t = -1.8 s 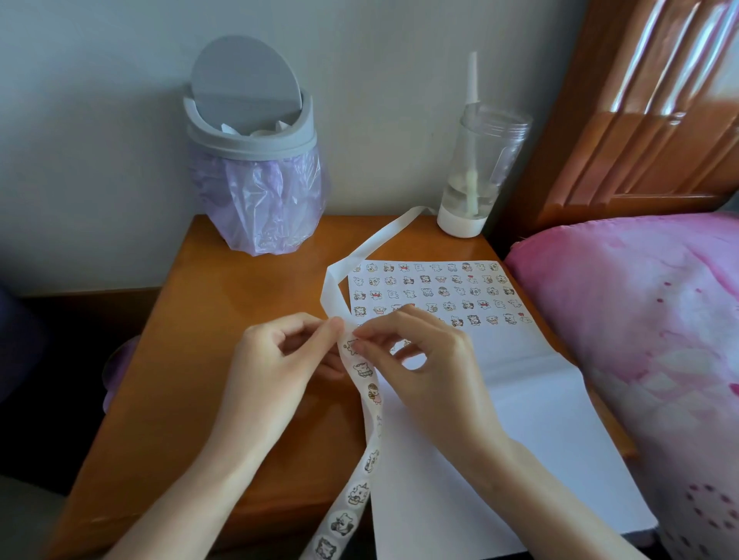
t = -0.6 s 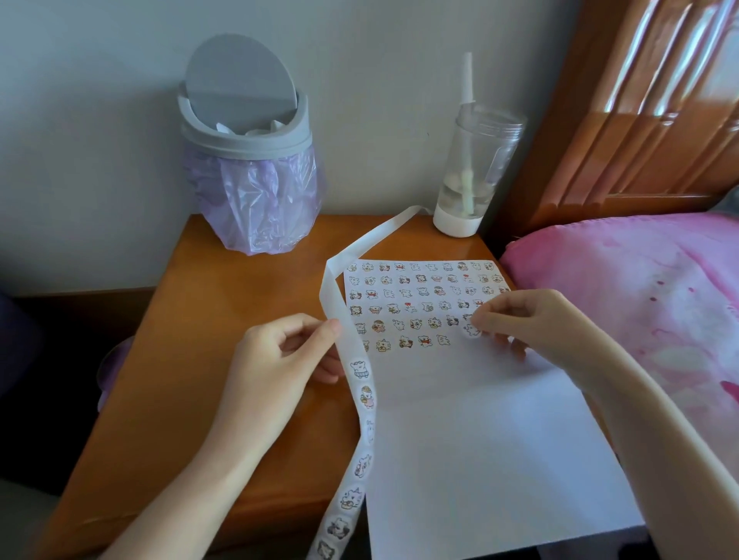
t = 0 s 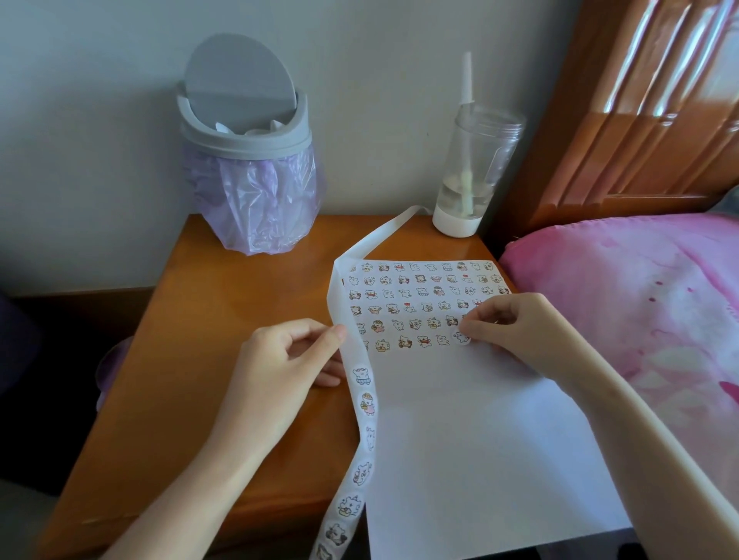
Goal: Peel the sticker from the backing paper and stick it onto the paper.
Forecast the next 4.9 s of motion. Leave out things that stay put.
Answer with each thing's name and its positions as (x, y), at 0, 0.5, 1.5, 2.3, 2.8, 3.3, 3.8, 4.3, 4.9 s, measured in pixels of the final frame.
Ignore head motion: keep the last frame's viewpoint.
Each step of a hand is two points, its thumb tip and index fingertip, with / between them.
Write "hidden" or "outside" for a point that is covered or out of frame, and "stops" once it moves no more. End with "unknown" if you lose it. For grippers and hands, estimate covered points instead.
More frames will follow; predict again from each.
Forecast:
long white sticker backing strip: (351, 339) (353, 344) (337, 329) (354, 328) (353, 334) (356, 337) (356, 338) (360, 346) (359, 348)
round cartoon sticker: (361, 376) (362, 381) (344, 354) (359, 349) (440, 304) (484, 333) stops
round cartoon sticker: (367, 404) (367, 409) (350, 383) (368, 371) (364, 365) (364, 368) (365, 369) (366, 378) (365, 381)
round cartoon sticker: (369, 438) (369, 442) (354, 414) (371, 395) (367, 393) (367, 396) (367, 397) (368, 407) (367, 410)
round cartoon sticker: (363, 473) (361, 478) (352, 450) (365, 431) (361, 429) (362, 431) (361, 432) (362, 442) (361, 445)
round cartoon sticker: (350, 506) (349, 511) (350, 486) (357, 464) (355, 463) (355, 466) (356, 467) (355, 476) (355, 479)
round cartoon sticker: (336, 535) (337, 539) (346, 519) (347, 499) (348, 498) (347, 502) (347, 503) (347, 512) (347, 516)
round cartoon sticker: (323, 554) (329, 551) (340, 545) (334, 532) (338, 530) (337, 535) (337, 535) (338, 545) (337, 547)
left hand: (343, 329)/(355, 339) (344, 332)/(358, 343) (326, 303)/(338, 322) (349, 322)/(360, 347) (340, 321)/(354, 341) (343, 327)/(357, 343) (342, 327)/(354, 343) (350, 333)/(366, 348) (352, 334)/(365, 351)
right hand: (454, 324)/(458, 328) (445, 331)/(459, 330) (350, 352)/(352, 344) (360, 348)/(362, 343) (438, 299)/(445, 301) (481, 323)/(485, 329) (474, 325)/(479, 328) (471, 328)/(479, 323) (443, 319)/(478, 312)

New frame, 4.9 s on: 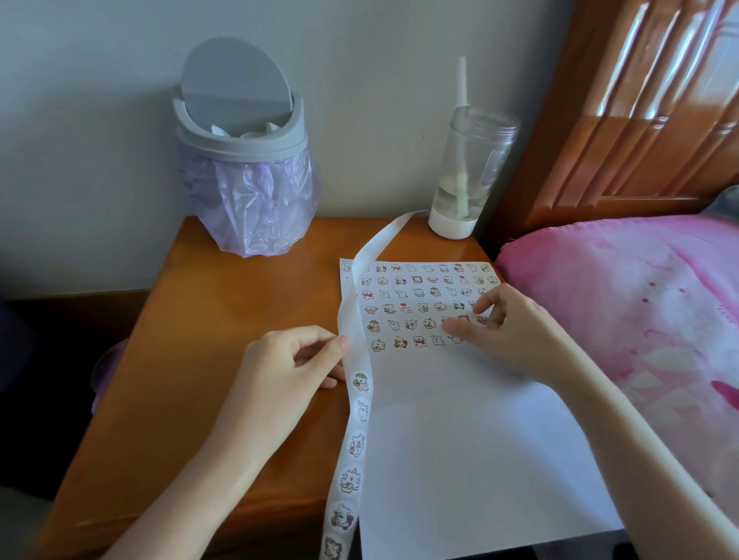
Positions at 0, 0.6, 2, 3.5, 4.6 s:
long white sticker backing strip: (354, 349) (355, 349) (344, 332) (348, 345) (351, 350)
round cartoon sticker: (360, 382) (361, 383) (347, 349) (497, 331) (492, 335)
round cartoon sticker: (363, 411) (362, 412) (348, 377) (348, 386) (351, 392)
round cartoon sticker: (357, 446) (357, 445) (346, 409) (345, 416) (348, 421)
round cartoon sticker: (350, 480) (351, 481) (346, 441) (345, 447) (347, 454)
round cartoon sticker: (342, 517) (344, 517) (346, 477) (345, 484) (347, 490)
round cartoon sticker: (333, 548) (336, 549) (345, 517) (344, 525) (344, 532)
left hand: (347, 336)/(361, 352) (346, 336)/(359, 356) (346, 320)/(356, 350) (341, 333)/(354, 353) (346, 338)/(355, 360)
right hand: (438, 320)/(474, 313) (473, 330)/(475, 309) (349, 350)/(351, 344) (492, 325)/(496, 329) (476, 334)/(491, 332)

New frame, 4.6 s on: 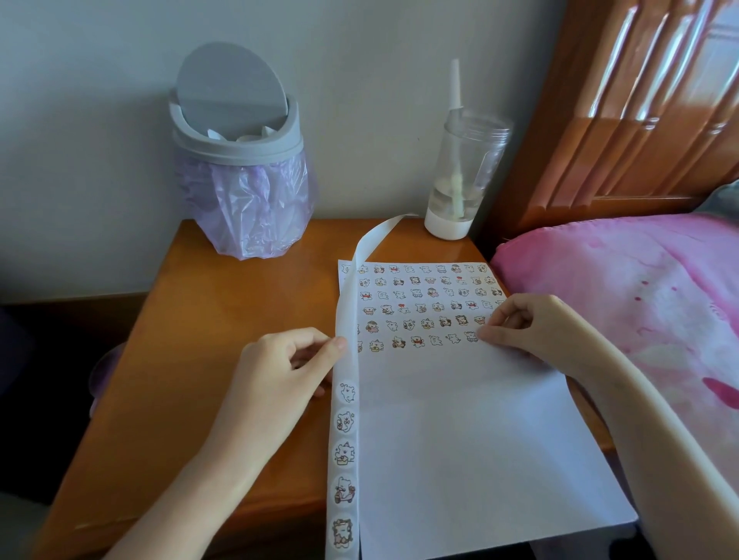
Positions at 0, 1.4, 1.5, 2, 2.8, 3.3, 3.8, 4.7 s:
long white sticker backing strip: (348, 351) (330, 335) (327, 333) (341, 328) (338, 339) (350, 347) stops
round cartoon sticker: (348, 393) (333, 365) (329, 363) (344, 348) (359, 339) (514, 315) (508, 333) (507, 333)
round cartoon sticker: (345, 421) (333, 395) (331, 393) (342, 377) (340, 378) (347, 391) stops
round cartoon sticker: (344, 454) (336, 428) (335, 425) (343, 407) (341, 408) (346, 420) stops
round cartoon sticker: (344, 490) (339, 463) (338, 458) (343, 439) (342, 441) (345, 452) stops
round cartoon sticker: (342, 531) (341, 499) (342, 494) (342, 475) (342, 477) (343, 489) stops
left hand: (342, 339)/(352, 361) (321, 308)/(331, 342) (320, 306)/(330, 342) (333, 316)/(341, 354) (331, 320)/(341, 349) (339, 335)/(355, 354) (342, 337)/(354, 360) (344, 338)/(353, 361)
right hand: (472, 334)/(487, 332) (351, 341)/(357, 334) (334, 358)/(340, 342) (346, 352)/(348, 341) (361, 340)/(367, 337) (506, 312)/(508, 319) (507, 328)/(507, 331) (498, 330)/(511, 319)

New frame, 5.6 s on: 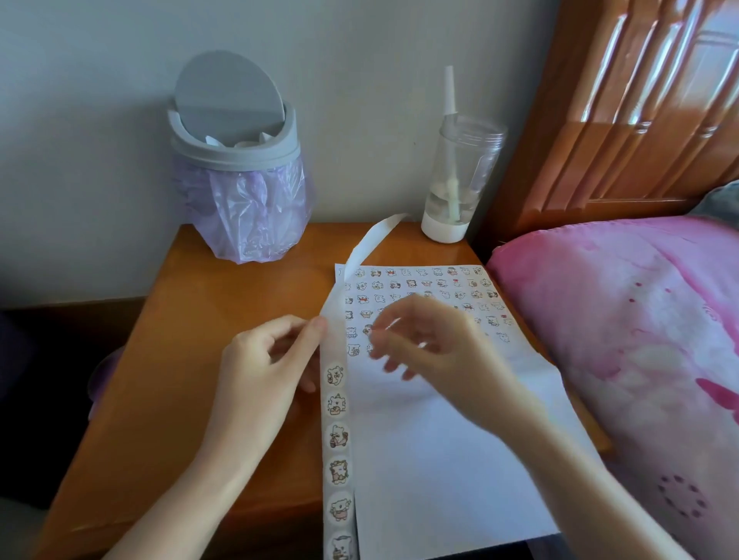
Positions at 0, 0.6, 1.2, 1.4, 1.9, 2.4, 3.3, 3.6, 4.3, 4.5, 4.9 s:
long white sticker backing strip: (334, 338) (330, 330) (343, 334) (340, 335) (343, 343) (347, 350) (347, 350) (347, 350) (349, 351) (349, 352) (341, 341)
round cartoon sticker: (334, 374) (334, 359) (342, 354) (340, 353) (505, 297) (520, 327) (518, 335) stops
round cartoon sticker: (335, 404) (335, 388) (341, 380) (340, 380) (342, 383) (345, 390) (345, 390) (345, 390) (346, 391) (345, 393) (340, 380)
round cartoon sticker: (337, 436) (337, 419) (340, 411) (340, 408) (342, 413) (344, 418) (343, 419) (343, 418) (345, 421) (345, 422) (340, 410)
round cartoon sticker: (338, 471) (338, 451) (339, 443) (339, 440) (340, 445) (342, 450) (341, 451) (341, 450) (343, 453) (343, 454) (340, 442)
left hand: (323, 316)/(334, 348) (315, 305)/(337, 344) (339, 325)/(350, 354) (333, 326)/(344, 355) (335, 330)/(348, 350) (340, 339)/(351, 360) (340, 340)/(351, 360) (340, 339)/(351, 360) (343, 341)/(354, 362) (343, 342)/(351, 362) (331, 329)/(344, 350)
right hand: (369, 335)/(373, 334) (345, 356)/(343, 346) (351, 348)/(350, 346) (346, 348)/(347, 353) (503, 292)/(502, 298) (520, 324)/(522, 329) (517, 330)/(516, 333) (507, 332)/(516, 334) (520, 324)/(518, 314) (509, 326)/(519, 318) (500, 281)/(494, 285)

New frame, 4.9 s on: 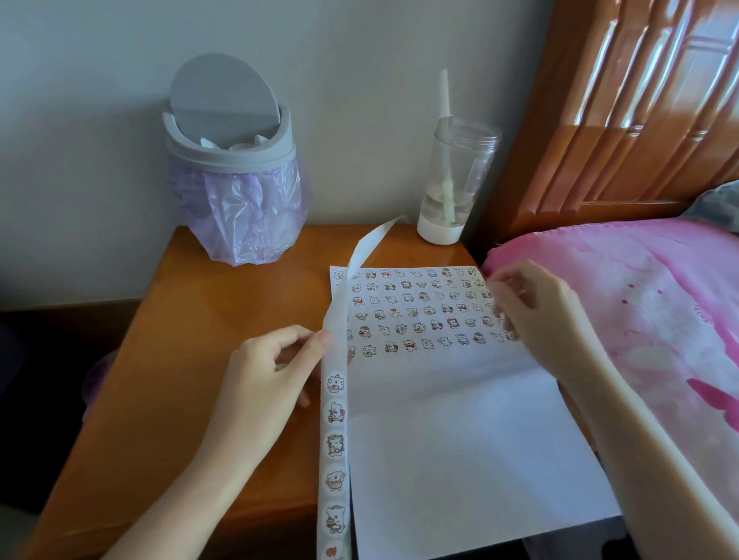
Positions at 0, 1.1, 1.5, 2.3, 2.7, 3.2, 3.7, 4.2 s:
long white sticker backing strip: (336, 343) (323, 329) (325, 332) (315, 343) (315, 344) (316, 344) (317, 345) (314, 336)
round cartoon sticker: (335, 382) (325, 347) (327, 352) (361, 362) (352, 371) stops
round cartoon sticker: (335, 412) (329, 376) (328, 380) (318, 381) (320, 381) (320, 382) (320, 383) (319, 372)
round cartoon sticker: (335, 445) (331, 406) (329, 411) (320, 410) (321, 410) (322, 411) (323, 413) (321, 401)
left hand: (326, 331)/(339, 352) (319, 320)/(332, 350) (323, 323)/(334, 355) (309, 329)/(318, 356) (311, 329)/(318, 357) (312, 330)/(319, 357) (313, 331)/(321, 354) (308, 316)/(318, 348)
right hand: (495, 283)/(488, 286) (333, 351)/(329, 337) (330, 350)/(331, 344) (361, 350)/(361, 355) (351, 357)/(353, 366) (354, 359)/(355, 368) (361, 350)/(363, 339) (339, 335)/(340, 340)

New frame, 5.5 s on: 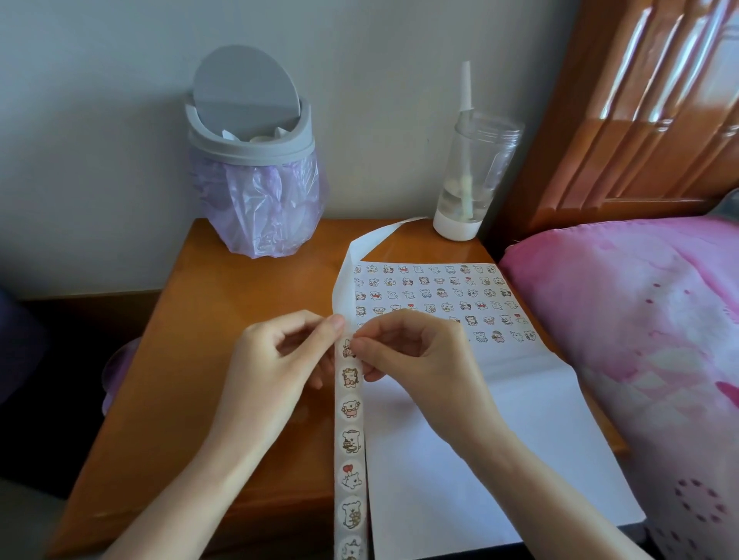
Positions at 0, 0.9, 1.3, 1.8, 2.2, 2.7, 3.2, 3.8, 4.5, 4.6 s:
round cartoon sticker: (349, 349) (393, 364) stops
round cartoon sticker: (350, 376) (347, 382) (347, 381) (347, 382) (347, 383) (346, 374) (350, 357) (359, 350) (419, 334) (423, 346)
left hand: (342, 318)/(350, 349) (337, 324)/(342, 355) (336, 324)/(341, 356) (337, 326)/(345, 354) (338, 327)/(345, 355) (333, 317)/(342, 345) (327, 302)/(346, 344) (353, 322)/(361, 349) (342, 325)/(350, 353) (343, 326)/(351, 354)
right hand: (353, 344)/(354, 344) (395, 353)/(394, 359) (393, 352)/(394, 359) (390, 353)/(392, 357) (378, 357)/(393, 337) (392, 328)/(391, 335) (355, 357)/(352, 346) (366, 349)/(361, 343) (416, 327)/(419, 331) (416, 337)/(420, 342)

